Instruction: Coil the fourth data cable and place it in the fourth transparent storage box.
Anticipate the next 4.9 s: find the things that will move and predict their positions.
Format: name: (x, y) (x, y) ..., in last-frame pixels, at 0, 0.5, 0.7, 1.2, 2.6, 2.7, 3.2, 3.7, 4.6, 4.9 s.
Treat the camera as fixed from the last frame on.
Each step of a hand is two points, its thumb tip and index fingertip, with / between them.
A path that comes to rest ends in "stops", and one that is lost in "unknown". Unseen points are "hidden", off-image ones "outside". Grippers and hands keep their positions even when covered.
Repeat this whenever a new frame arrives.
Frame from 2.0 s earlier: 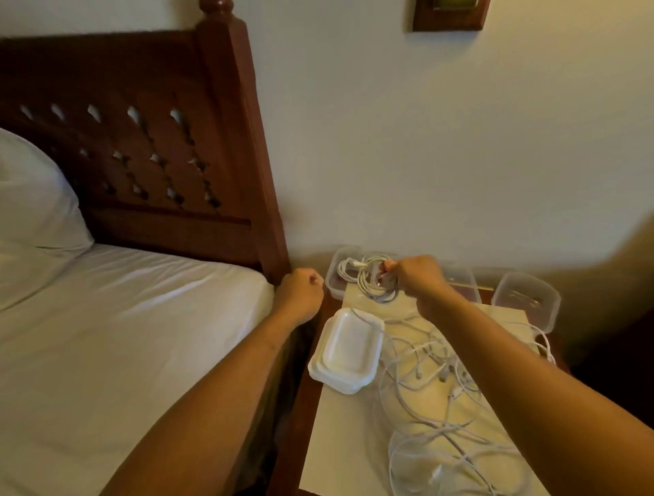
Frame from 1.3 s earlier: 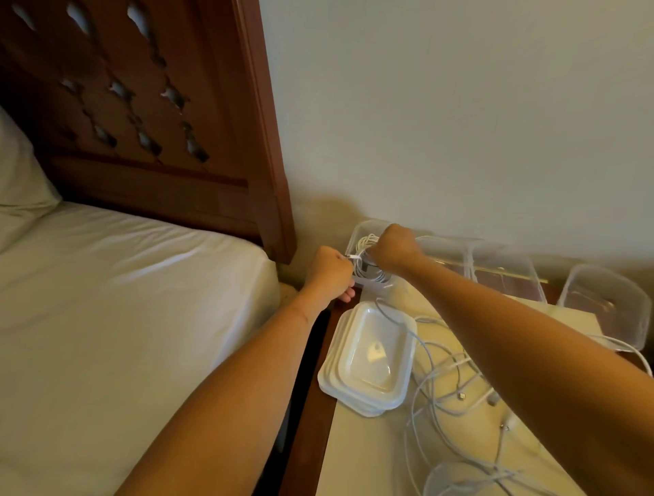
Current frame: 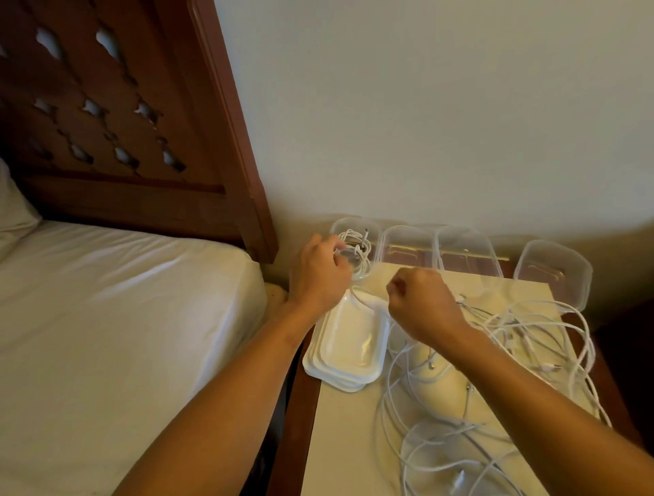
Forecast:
long white USB cable: (450, 384) (428, 337) (441, 318) (512, 329) (565, 303) (585, 297) (509, 321) (587, 275) (545, 301) (587, 302)
tangle of white cables: (485, 394) (485, 394) (485, 394) (485, 394) (485, 394) (485, 394) (463, 407) (459, 403) (473, 410) (481, 419)
left hand: (339, 251)/(343, 243) (376, 282)/(375, 278) (399, 264)/(407, 259) (515, 253)/(501, 197) (535, 313)/(494, 301) (548, 286)/(512, 307) (553, 225)/(486, 229) (585, 268)/(554, 282) (551, 293)/(520, 284) (572, 303)/(559, 328)
right hand: (392, 286)/(391, 293) (428, 314)/(425, 318) (440, 319)/(440, 319) (445, 304)/(450, 285) (536, 302)/(522, 316) (539, 298)/(522, 313) (528, 308)/(515, 328) (529, 317)/(525, 315) (554, 306)/(532, 318) (559, 309)/(549, 306)

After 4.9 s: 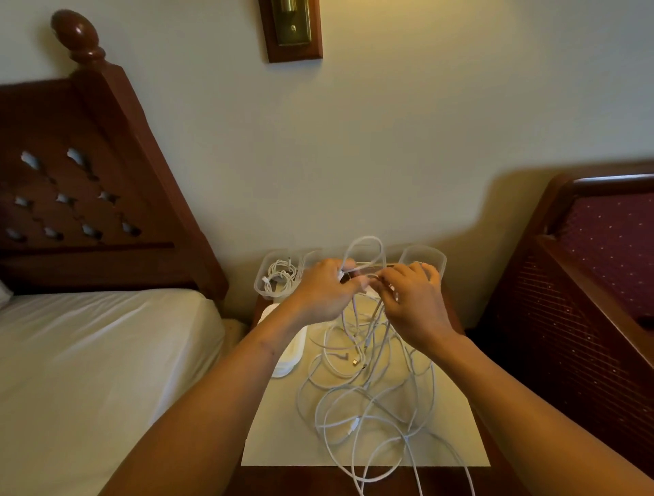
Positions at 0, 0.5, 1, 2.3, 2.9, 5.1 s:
long white USB cable: (365, 271) (329, 249) (333, 264) (327, 265) (338, 317) (380, 420)
left hand: (367, 274)/(361, 289) (327, 225)/(317, 247) (337, 263)/(340, 262) (331, 239)/(345, 262) (340, 283)/(346, 319) (402, 394)/(427, 345)
right hand: (376, 282)/(375, 282) (376, 295)/(376, 280) (374, 297)/(376, 289) (403, 286)/(394, 295) (390, 295)/(370, 295) (382, 403)/(376, 434)

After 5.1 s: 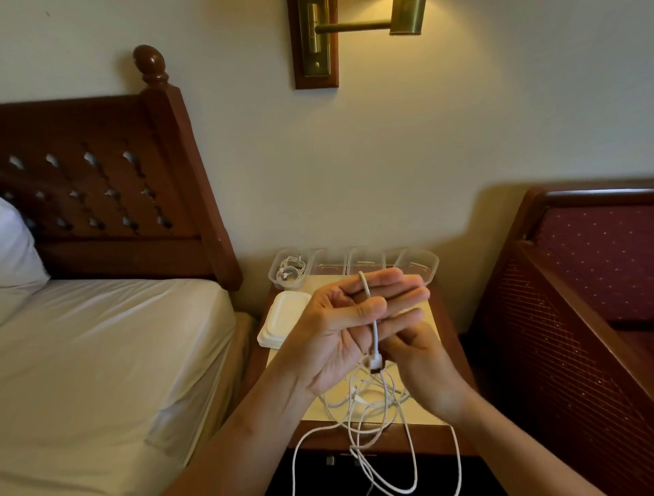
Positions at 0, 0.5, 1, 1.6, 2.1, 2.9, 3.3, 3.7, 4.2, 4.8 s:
long white USB cable: (374, 337) (374, 351) (381, 352) (380, 309) (374, 339) (387, 343) (373, 287) (395, 325) (395, 326) (392, 282)
left hand: (389, 307)/(408, 280) (372, 341)/(396, 339) (395, 319)/(420, 351) (385, 288)/(404, 281) (391, 311)/(399, 343) (399, 305)/(427, 316) (386, 269)/(404, 264) (394, 315)/(388, 333) (399, 307)/(424, 338) (396, 286)/(390, 299)
right hand: (376, 337)/(371, 353) (376, 360)/(378, 373) (406, 325)/(411, 318) (380, 353)/(373, 363) (387, 330)/(388, 341) (403, 290)/(384, 302) (371, 337)/(367, 347) (388, 340)/(398, 357) (413, 290)/(404, 294) (381, 327)/(376, 345)

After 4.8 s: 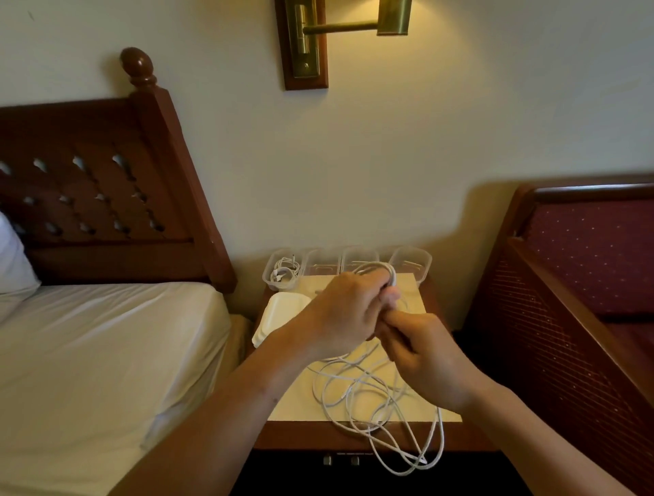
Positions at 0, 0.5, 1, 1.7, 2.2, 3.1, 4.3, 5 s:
long white USB cable: (382, 281) (370, 316) (366, 284) (354, 278) (366, 304) (362, 306) (355, 278) (348, 318)
left hand: (387, 285)/(381, 298) (369, 316)/(361, 342) (356, 262)/(374, 273) (358, 275)/(346, 294) (356, 282)/(364, 310) (365, 294)/(351, 312) (356, 241)/(372, 258) (366, 287)/(374, 311)
right hand: (373, 327)/(368, 344) (378, 313)/(386, 309) (379, 300)/(361, 300) (379, 304)/(385, 308) (388, 276)/(377, 272) (362, 321)/(364, 325) (358, 326)/(342, 317) (370, 308)/(367, 303)

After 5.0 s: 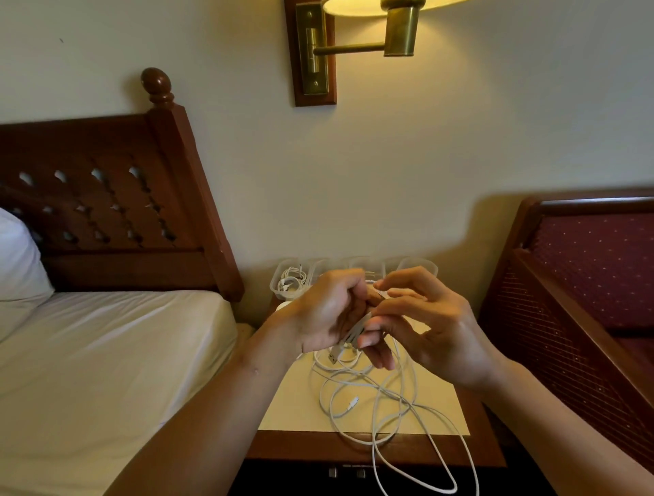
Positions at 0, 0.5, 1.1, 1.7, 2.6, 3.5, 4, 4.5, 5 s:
long white USB cable: (356, 327) (393, 328) (390, 320) (388, 316) (389, 303) (382, 320) (393, 313) (380, 307) (392, 306)
left hand: (373, 297)/(382, 320) (386, 293)/(398, 293) (377, 287)/(382, 266) (375, 278)/(378, 267) (380, 274)/(387, 280) (380, 283)/(395, 299) (389, 269)/(401, 295) (382, 275)/(374, 300) (369, 292)/(375, 259)
right hand: (377, 317)/(375, 312) (400, 302)/(402, 296) (411, 294)/(403, 292) (398, 291)/(388, 284) (392, 301)/(391, 270) (387, 305)/(384, 281) (408, 282)/(410, 281) (394, 288)/(382, 296) (402, 292)/(392, 292)

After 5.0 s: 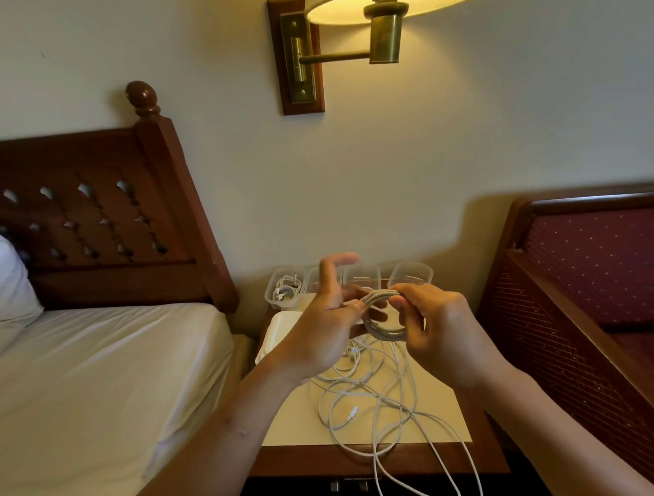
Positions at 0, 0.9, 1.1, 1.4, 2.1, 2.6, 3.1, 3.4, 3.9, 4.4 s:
long white USB cable: (386, 315) (386, 320) (384, 318) (389, 316) (385, 322) (399, 341) (385, 358) (385, 366) (383, 359) (360, 350)
left hand: (363, 302)/(368, 268) (365, 301)/(374, 318) (377, 295)/(376, 312) (386, 307)/(360, 315) (363, 291)/(385, 323) (382, 336)/(408, 339) (358, 344)/(375, 351) (361, 345)/(375, 354) (360, 340)/(371, 344) (337, 350)/(352, 347)
right hand: (396, 301)/(386, 301) (392, 305)/(391, 310) (388, 298)/(384, 309) (393, 295)/(379, 301) (398, 300)/(389, 290) (396, 318)/(383, 321) (393, 339)/(410, 341) (401, 346)/(427, 358) (398, 342)/(409, 357) (369, 336)/(361, 323)

